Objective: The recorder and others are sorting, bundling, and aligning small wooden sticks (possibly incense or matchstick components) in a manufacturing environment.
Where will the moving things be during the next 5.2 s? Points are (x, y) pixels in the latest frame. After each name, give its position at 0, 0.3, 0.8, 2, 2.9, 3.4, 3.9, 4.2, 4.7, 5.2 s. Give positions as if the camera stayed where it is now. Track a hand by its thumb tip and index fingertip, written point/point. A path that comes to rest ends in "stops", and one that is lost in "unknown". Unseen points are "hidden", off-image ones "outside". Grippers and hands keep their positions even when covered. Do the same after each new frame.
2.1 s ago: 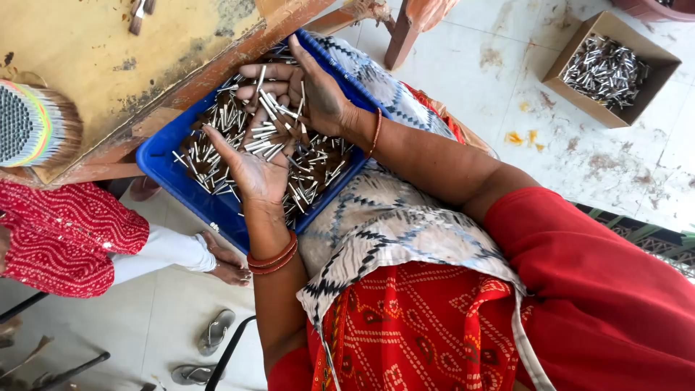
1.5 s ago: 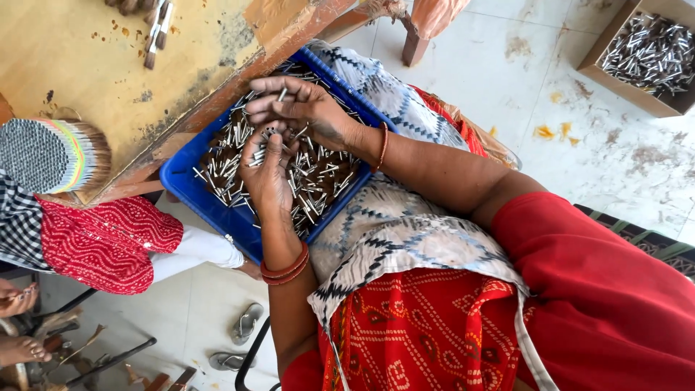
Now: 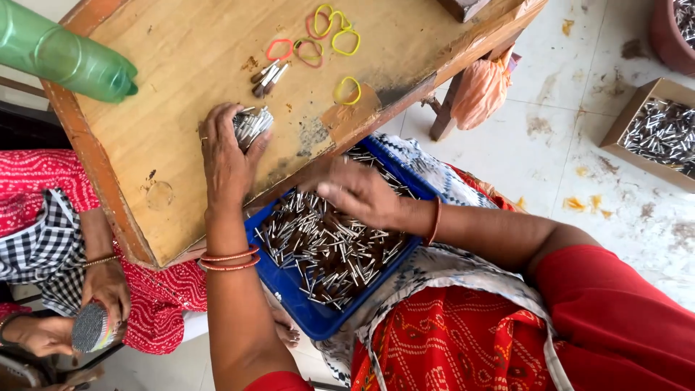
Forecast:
bunch of small brush heads with silver ferrules: (251, 126) (259, 136) (262, 157) (223, 161) (213, 100) (199, 117) (197, 114) (187, 124) (195, 113) (186, 131)
small cluster of loose brush heads: (269, 77) (269, 77) (269, 77) (264, 70) (230, 81) hidden hidden hidden hidden hidden
left hand: (272, 135)/(238, 105) (304, 174)/(234, 110) (296, 172)/(239, 116) (238, 144)/(227, 147) (227, 82)/(229, 74) (197, 95)/(205, 92) (204, 91)/(208, 91) (184, 101)/(186, 96) (212, 94)/(207, 87) (181, 107)/(190, 98)
right hand: (323, 185)/(305, 183) (251, 86)/(236, 81) (236, 114)/(226, 93) (275, 75)/(267, 66) (274, 109)/(244, 108) (256, 66)/(253, 60) (230, 69)/(223, 64) (254, 108)/(237, 120) (234, 103)/(232, 87) (240, 144)/(221, 140)

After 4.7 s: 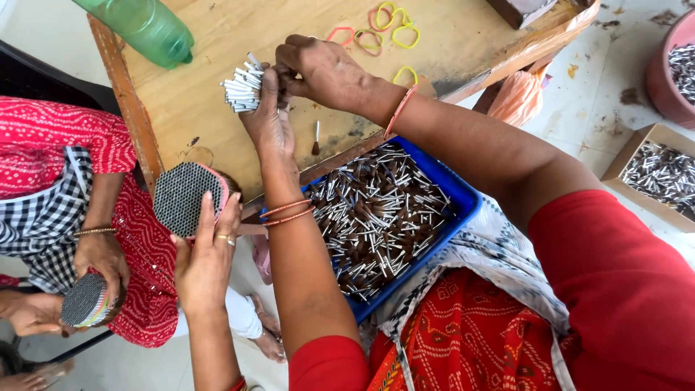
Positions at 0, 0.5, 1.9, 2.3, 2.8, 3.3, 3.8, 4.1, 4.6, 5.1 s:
bunch of small brush heads with silver ferrules: (248, 88) (236, 102) (322, 154) (333, 186) (354, 193) (356, 193) (345, 185) (341, 169) (343, 177) (344, 180)
left hand: (267, 74)/(262, 68) (235, 79)/(244, 74) (337, 146)/(352, 137) (366, 183)/(365, 165) (369, 184)/(360, 159) (373, 187)/(356, 157) (364, 182)/(354, 158) (362, 163)/(353, 150) (334, 175)/(347, 158) (329, 179)/(341, 150)
right hand: (289, 86)/(292, 70) (289, 126)/(271, 118) (340, 170)/(334, 161) (357, 223)/(312, 182) (366, 216)/(325, 181) (362, 214)/(327, 184) (359, 211)/(325, 177) (364, 157)/(344, 145) (327, 173)/(322, 169) (342, 185)/(331, 176)

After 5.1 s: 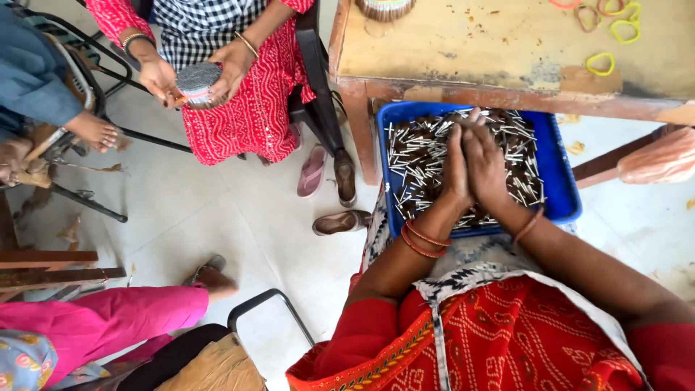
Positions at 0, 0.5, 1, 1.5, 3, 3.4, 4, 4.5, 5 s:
left hand: (453, 126)/(476, 110) (454, 129)/(471, 110) (446, 121)/(461, 99) (465, 123)/(476, 105) (444, 131)/(468, 121) (452, 129)/(468, 116) (454, 123)/(472, 113) (451, 129)/(461, 106) (453, 122)/(479, 116)
right hand: (468, 136)/(461, 123) (470, 120)/(466, 114) (463, 145)/(467, 120) (479, 113)/(474, 92) (481, 111)/(476, 86) (471, 124)/(470, 103) (478, 108)/(470, 88) (476, 134)/(477, 108) (466, 122)/(468, 96)

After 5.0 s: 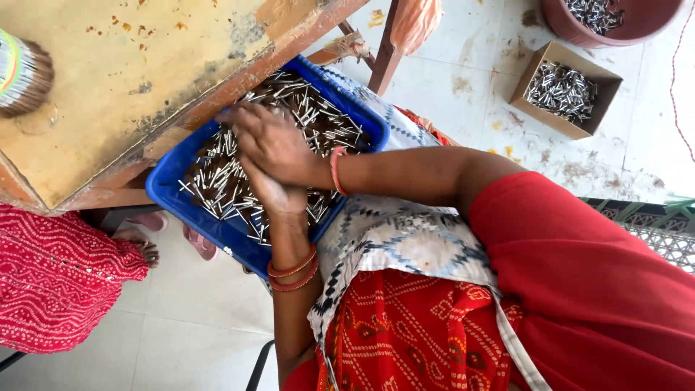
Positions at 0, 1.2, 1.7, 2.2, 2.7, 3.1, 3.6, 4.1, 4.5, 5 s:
bunch of small brush heads with silver ferrules: (264, 147) (272, 159) (264, 159) (262, 160) (262, 162) (281, 135) (275, 138) (277, 140) (267, 163) hidden
left hand: (241, 145)/(263, 114) (241, 157)/(263, 126) (231, 164)/(229, 125) (241, 153)/(261, 126) (230, 161)/(232, 125) (228, 142)/(268, 129) (277, 144)/(264, 129) (283, 145)/(271, 125) (271, 159)/(261, 140) (94, 88)/outside
right hand: (242, 145)/(222, 121) (245, 128)/(232, 109) (247, 167)/(232, 137) (240, 130)/(232, 115) (238, 155)/(225, 135) (284, 78)/(249, 106) (294, 81)/(241, 96) (296, 77)/(243, 106) (269, 123)/(238, 141) (294, 162)/(281, 154)

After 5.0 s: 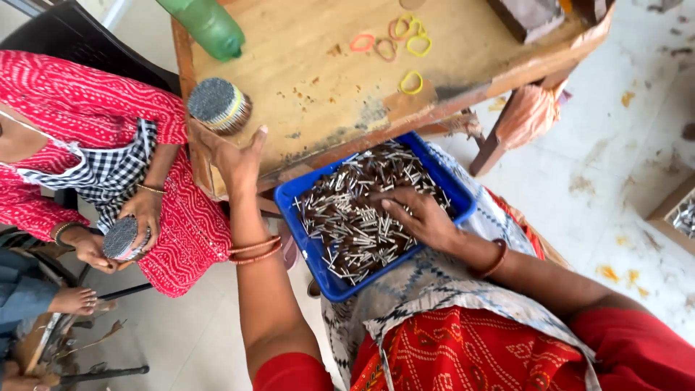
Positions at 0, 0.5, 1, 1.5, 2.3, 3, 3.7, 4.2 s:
round brush bundle with yellow, green and orange bands: (219, 105) (255, 76) (325, 88) (332, 91) (345, 86) (335, 98) (323, 98) (313, 93)
yellow rubber band: hidden hidden hidden (334, 81) (347, 75) (336, 86) (351, 79) hidden
left hand: (263, 127)/(190, 116) (279, 96)/(206, 55) (351, 124)/(312, 63) (356, 109)/(315, 68) (366, 107)/(328, 68) (343, 136)/(325, 39) (330, 123)/(316, 90) (332, 118)/(305, 53)
right hand: (386, 204)/(376, 196) (410, 218)/(399, 215) (387, 116)/(377, 108) (353, 98)/(349, 78) (363, 85)/(366, 71) (350, 90)/(350, 92) (384, 67)/(394, 71) (381, 16)/(390, 4)

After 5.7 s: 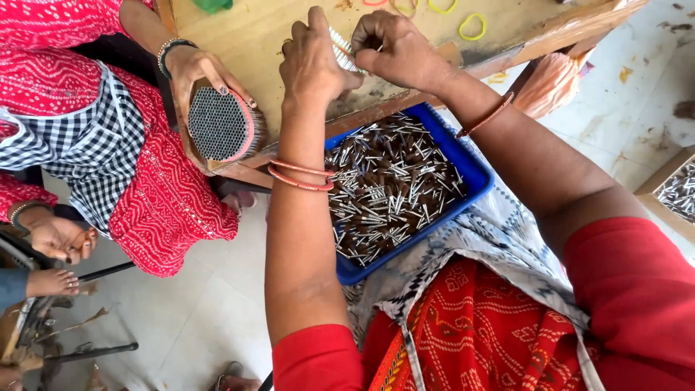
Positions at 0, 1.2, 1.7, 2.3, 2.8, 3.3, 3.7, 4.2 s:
yellow-green rubber band: (344, 49) (343, 18) (369, 11) outside hidden hidden hidden hidden
left hand: (358, 83)/(314, 22) (354, 93)/(329, 9) (358, 91)/(327, 4) (364, 86)/(327, 6) (359, 80)/(321, 9) (342, 63)/(319, 17) (365, 77)/(319, 9) (359, 75)/(320, 13)
right hand: (361, 57)/(361, 50) (350, 12)/(354, 10) unknown

